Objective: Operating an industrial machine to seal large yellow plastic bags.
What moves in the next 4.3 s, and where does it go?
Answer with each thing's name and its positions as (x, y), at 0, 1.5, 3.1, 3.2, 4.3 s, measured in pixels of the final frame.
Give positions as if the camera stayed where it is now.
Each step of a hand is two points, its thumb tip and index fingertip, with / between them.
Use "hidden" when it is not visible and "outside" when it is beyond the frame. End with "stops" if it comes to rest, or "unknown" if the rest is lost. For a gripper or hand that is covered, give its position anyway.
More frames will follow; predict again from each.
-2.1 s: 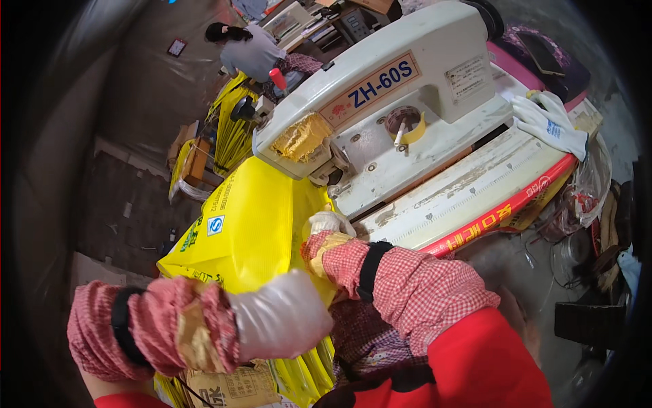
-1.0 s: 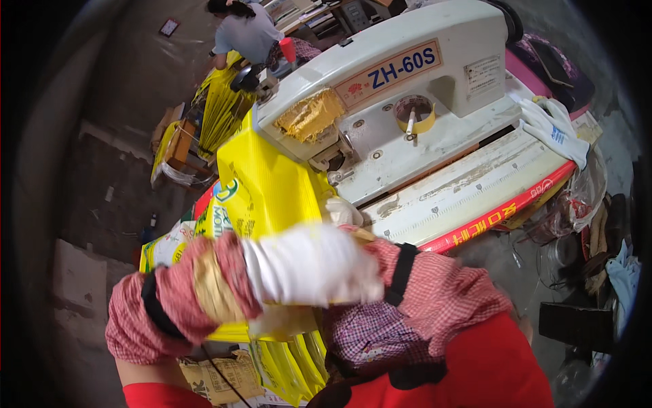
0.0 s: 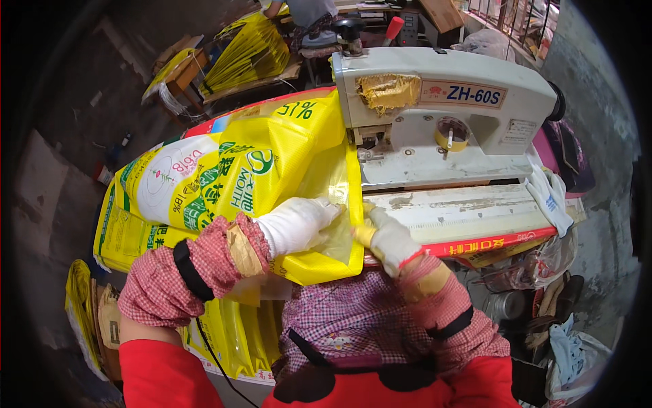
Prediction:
yellow printed plastic bag: (244, 178) (218, 121) (215, 236) (219, 231) (225, 239)
left hand: (329, 232)/(339, 207) (220, 198)/(224, 184) (240, 156)/(245, 153) (249, 155)/(251, 155) (169, 256)/(148, 236)
right hand: (354, 222)/(358, 208) (329, 180)/(327, 166) (318, 208)/(323, 205) (320, 214)/(325, 211) (333, 279)/(320, 274)

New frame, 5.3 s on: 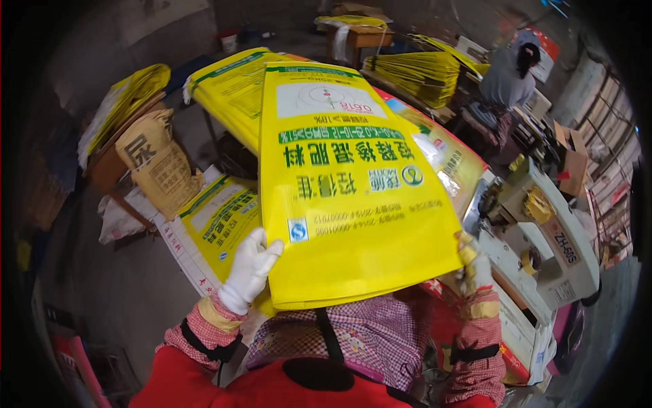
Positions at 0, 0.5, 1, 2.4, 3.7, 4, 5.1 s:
yellow printed plastic bag: (346, 173) (136, 147) (198, 189) (318, 204) stops
yellow printed plastic bag with clear liner: (236, 92) (236, 92) (236, 92) (236, 92) (311, 118) (308, 122) (294, 130)
left hand: (278, 242)/(279, 237) (144, 243)/(147, 248) (213, 284)/(216, 281) (236, 251)/(229, 243) (376, 174)/(370, 173) (326, 107)/(325, 108) (197, 274)/(208, 288)
right hand: (460, 242)/(456, 233) (291, 162)/(289, 156) (290, 216)/(290, 217) (302, 239)/(300, 229) (377, 162)/(377, 173) (395, 180)/(406, 184) (388, 123)/(376, 122)

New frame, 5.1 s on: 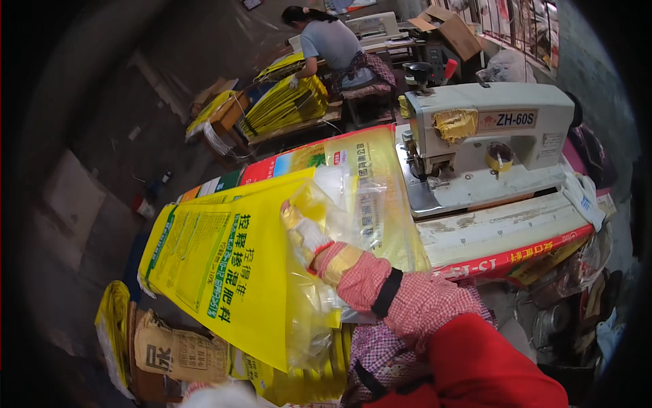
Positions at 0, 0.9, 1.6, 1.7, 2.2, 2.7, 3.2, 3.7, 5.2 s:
yellow printed plastic bag with clear liner: (239, 260) (231, 263) (249, 293) (245, 298) (247, 287) (265, 265) (313, 269) (322, 273) (348, 287)
right hand: (277, 210)/(274, 211) (248, 251)/(263, 232) (264, 266)/(262, 262) (259, 294)/(252, 276) (256, 277)/(242, 256) (332, 374)/(326, 367) (435, 239)/(447, 223) (413, 259)/(414, 256) (457, 278)/(454, 260)

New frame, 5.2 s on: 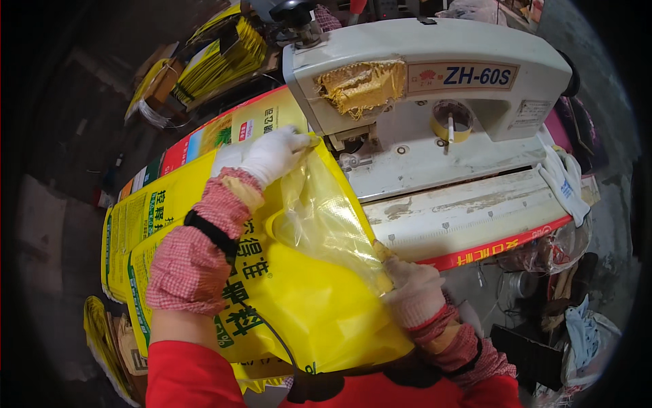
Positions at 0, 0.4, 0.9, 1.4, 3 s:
yellow printed plastic bag with clear liner: (270, 280) (273, 267) (263, 213) (249, 175) (247, 215)
left hand: (310, 143)/(318, 138) (311, 156)/(317, 150) (280, 99)/(289, 89) (351, 257)/(383, 218) (277, 371)/(283, 357)
right hand: (387, 282)/(385, 257) (385, 301)/(386, 285) (340, 179)/(342, 177) (337, 181)/(335, 172) (314, 244)/(303, 227)

